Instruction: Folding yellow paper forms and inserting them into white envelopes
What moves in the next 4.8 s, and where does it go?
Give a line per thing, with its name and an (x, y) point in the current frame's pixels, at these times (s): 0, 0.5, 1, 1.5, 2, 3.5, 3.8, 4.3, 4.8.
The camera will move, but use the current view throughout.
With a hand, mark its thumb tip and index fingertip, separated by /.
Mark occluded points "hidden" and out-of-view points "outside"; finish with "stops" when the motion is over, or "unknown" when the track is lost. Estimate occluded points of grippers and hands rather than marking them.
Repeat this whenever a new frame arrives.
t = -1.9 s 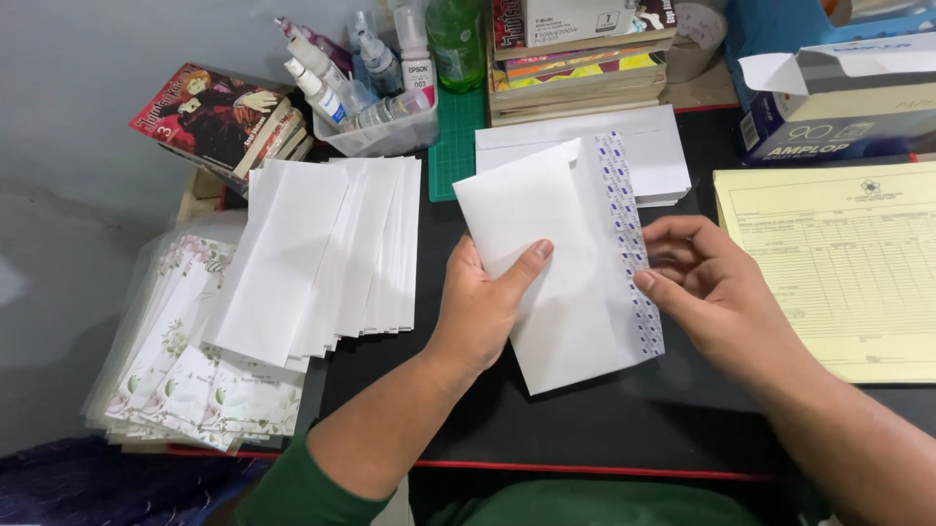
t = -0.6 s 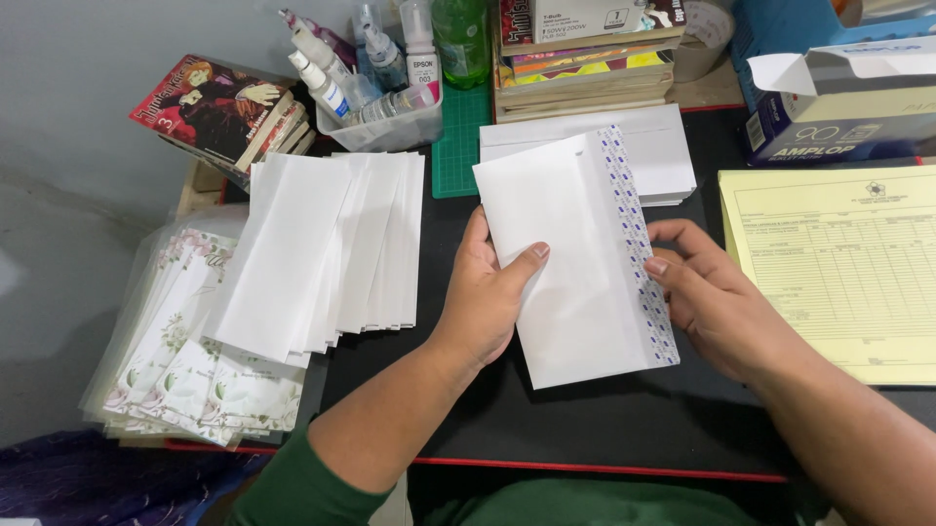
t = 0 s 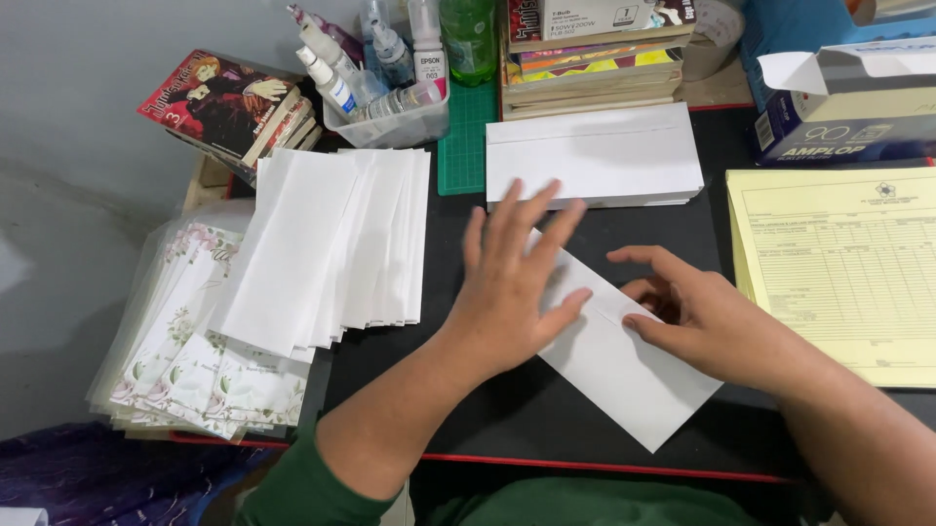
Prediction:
white envelope: (614, 343) (603, 291) (595, 321) (592, 323) (591, 325) (592, 326) (590, 329) (603, 237) (596, 294)
left hand: (587, 294)/(580, 206) (538, 284)/(547, 322) (617, 371)/(598, 257) (603, 386)/(596, 269) (600, 385)/(584, 265) (582, 361)/(560, 274) (576, 360)/(563, 276) (483, 251)/(414, 174) (546, 301)/(534, 287)
right hand: (627, 320)/(607, 261) (672, 320)/(674, 325) (610, 346)/(613, 263) (602, 352)/(603, 269) (602, 353)/(605, 272) (599, 338)/(607, 271) (600, 347)/(606, 282) (669, 268)/(671, 257) (628, 320)/(620, 328)

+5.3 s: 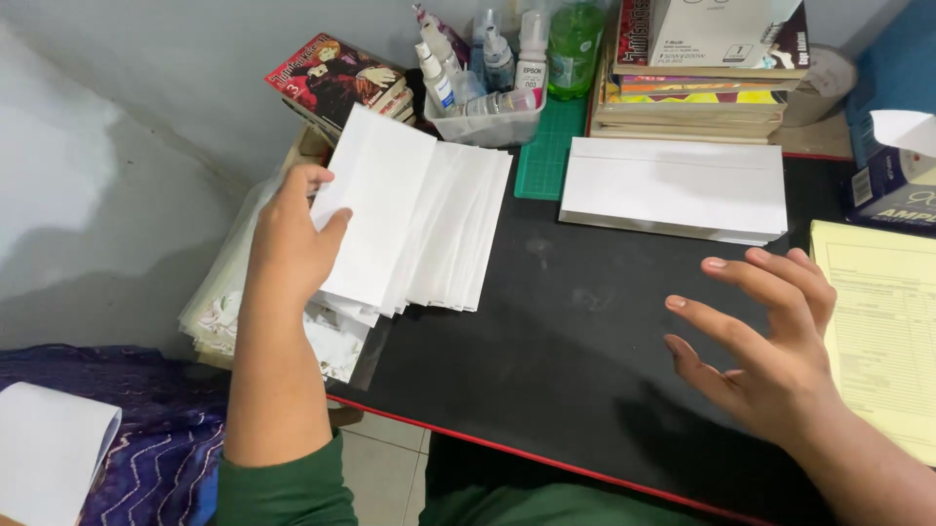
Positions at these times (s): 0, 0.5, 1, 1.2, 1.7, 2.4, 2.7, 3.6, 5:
yellow paper form: (899, 343) (899, 343) outside outside (844, 350) (694, 315) (664, 330) (666, 324) (655, 326)
left hand: (341, 213)/(329, 181) (519, 280)/(527, 244) (653, 346)/(648, 344) (649, 345)/(646, 341) (640, 387)/(684, 290) (553, 278)/(576, 220) (555, 268)/(569, 216) (605, 357)/(636, 308) (662, 384)/(652, 271)
right hand: (668, 329)/(672, 308) (713, 341)/(731, 315) (834, 384)/(849, 384) (848, 379)/(840, 370) (791, 487)/(746, 478) (852, 306)/(823, 266) (769, 346)/(786, 332) (772, 328)/(811, 309) (656, 357)/(666, 296)

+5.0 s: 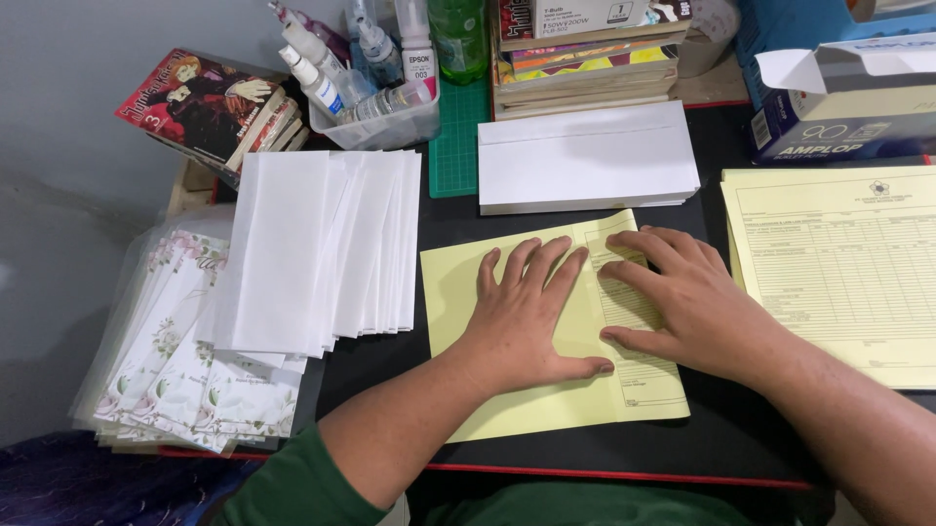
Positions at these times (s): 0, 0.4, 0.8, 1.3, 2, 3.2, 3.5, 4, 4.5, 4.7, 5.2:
yellow paper form: (585, 327) (585, 326) (582, 327) (579, 327) (580, 327) (573, 328) (571, 329) (575, 331) (576, 331) (578, 331) (661, 388)
left hand: (610, 369)/(582, 253) (615, 371)/(579, 247) (614, 375)/(579, 248) (611, 376)/(575, 247) (617, 394)/(575, 245) (616, 387)/(573, 244) (618, 390)/(575, 245) (620, 388)/(578, 245) (622, 387)/(580, 238) (621, 390)/(581, 235) (388, 345)/(390, 166)
right hand: (601, 341)/(601, 275) (604, 343)/(602, 274) (652, 374)/(616, 257) (652, 383)/(615, 254) (651, 390)/(614, 258) (655, 488)/(647, 339) (678, 506)/(664, 385) (611, 295)/(622, 220) (637, 335)/(652, 253) (644, 327)/(680, 234) (762, 346)/(776, 314)

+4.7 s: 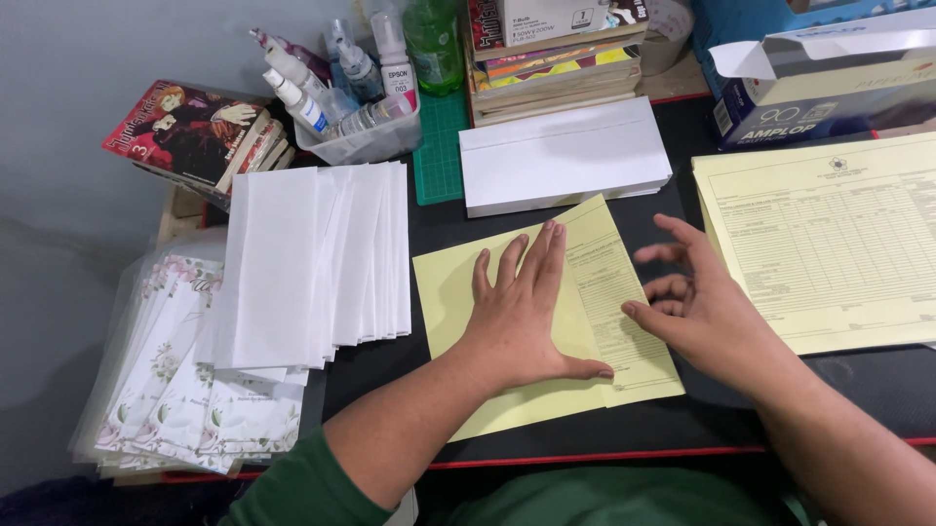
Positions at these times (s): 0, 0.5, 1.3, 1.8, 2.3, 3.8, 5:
yellow paper form: (567, 321) (644, 355) (634, 341) (610, 343) (590, 337) (586, 336) (583, 339)
left hand: (613, 374)/(561, 229) (386, 333)/(376, 171) (578, 370)/(583, 301) (584, 374)/(575, 283) (605, 376)/(598, 268) (615, 393)/(592, 260) (614, 397)/(590, 260)
right hand: (629, 311)/(654, 222) (735, 312)/(744, 282) (745, 323)/(724, 310) (652, 342)/(629, 322) (624, 375)/(608, 325) (651, 401)/(634, 284) outside/(654, 400)

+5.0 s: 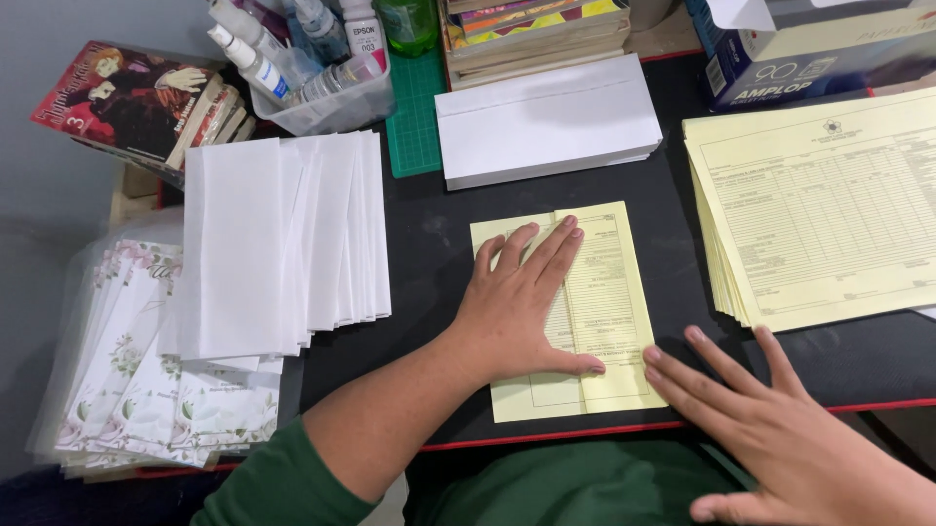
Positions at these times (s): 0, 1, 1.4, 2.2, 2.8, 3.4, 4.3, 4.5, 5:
yellow paper form: (570, 313) (575, 311) (600, 286) (571, 304) (584, 299) (614, 300) stops
left hand: (603, 370)/(578, 230) (605, 406)/(588, 219) (535, 269)/(466, 156) (531, 262)/(457, 165) (546, 253)/(515, 213) (599, 306)/(613, 253) (612, 323)/(616, 245) (617, 332)/(612, 228) (605, 335)/(599, 228)
right hand: (681, 518)/(644, 373) (627, 324)/(654, 240) (674, 294)/(699, 201) (668, 304)/(636, 302) (637, 334)/(630, 299) (661, 313)/(636, 280) (633, 325)/(639, 301) (642, 318)/(636, 289) (632, 325)/(625, 275)

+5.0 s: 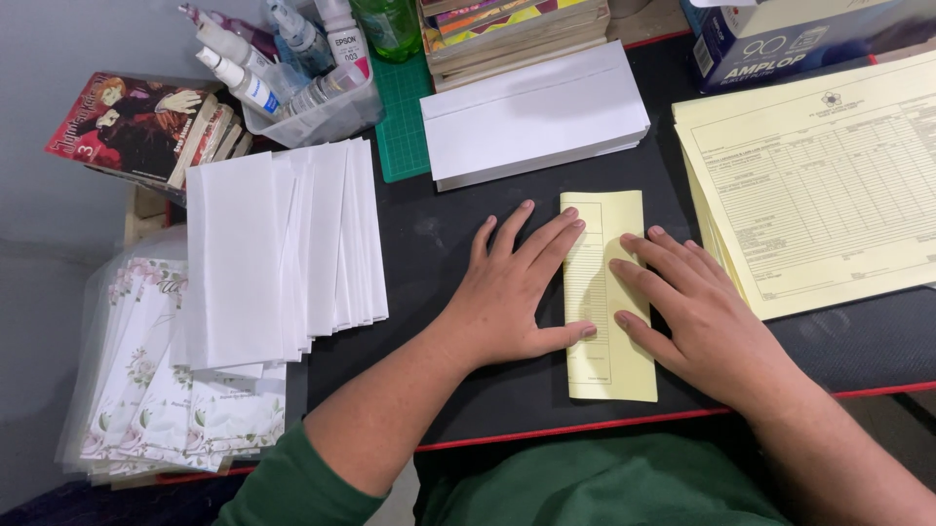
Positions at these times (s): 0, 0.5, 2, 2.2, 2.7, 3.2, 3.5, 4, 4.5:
yellow paper form: (607, 295) (607, 295) (600, 298) (601, 301) (601, 315) (597, 362) (590, 351) (567, 247) (585, 229)
left hand: (593, 331)/(581, 224) (592, 333)/(575, 228) (583, 401)/(569, 208) (584, 401)/(552, 207) (594, 370)/(542, 203) (580, 320)/(549, 198) (545, 260)/(538, 183) (544, 266)/(546, 230) (541, 248)/(563, 258)
right hand: (620, 319)/(612, 270) (618, 323)/(615, 267) (591, 316)/(547, 258) (583, 273)/(548, 210) (588, 244)/(586, 170) (636, 198)/(619, 167) (596, 265)/(575, 212) (624, 214)/(627, 149) (604, 241)/(577, 187)

